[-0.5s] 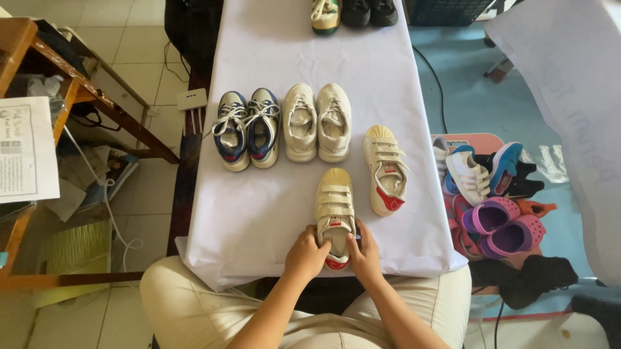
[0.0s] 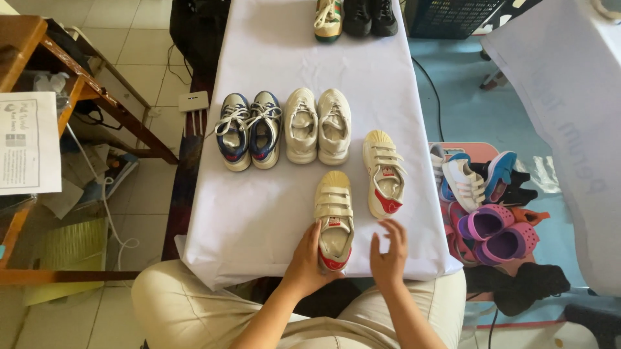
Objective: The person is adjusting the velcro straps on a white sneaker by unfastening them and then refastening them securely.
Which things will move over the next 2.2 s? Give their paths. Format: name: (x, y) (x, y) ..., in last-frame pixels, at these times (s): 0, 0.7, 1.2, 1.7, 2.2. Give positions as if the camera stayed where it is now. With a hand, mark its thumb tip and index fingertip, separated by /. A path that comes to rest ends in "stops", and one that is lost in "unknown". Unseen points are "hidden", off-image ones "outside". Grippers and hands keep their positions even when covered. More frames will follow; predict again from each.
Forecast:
white velcro sneaker with red heel: (334, 219) (335, 209) (335, 210) (337, 212) (356, 207)
white velcro sneaker with red heel: (384, 174) (379, 183) (371, 209) (374, 210) (391, 202)
left hand: (344, 276)/(318, 221) (346, 259)/(324, 216) (347, 259)/(325, 216) (345, 266)/(329, 218) (334, 245)/(322, 219)
right hand: (377, 235)/(378, 223) (378, 223)/(381, 212) (358, 266)/(359, 232) (342, 267)/(349, 250) (365, 249)/(374, 236)

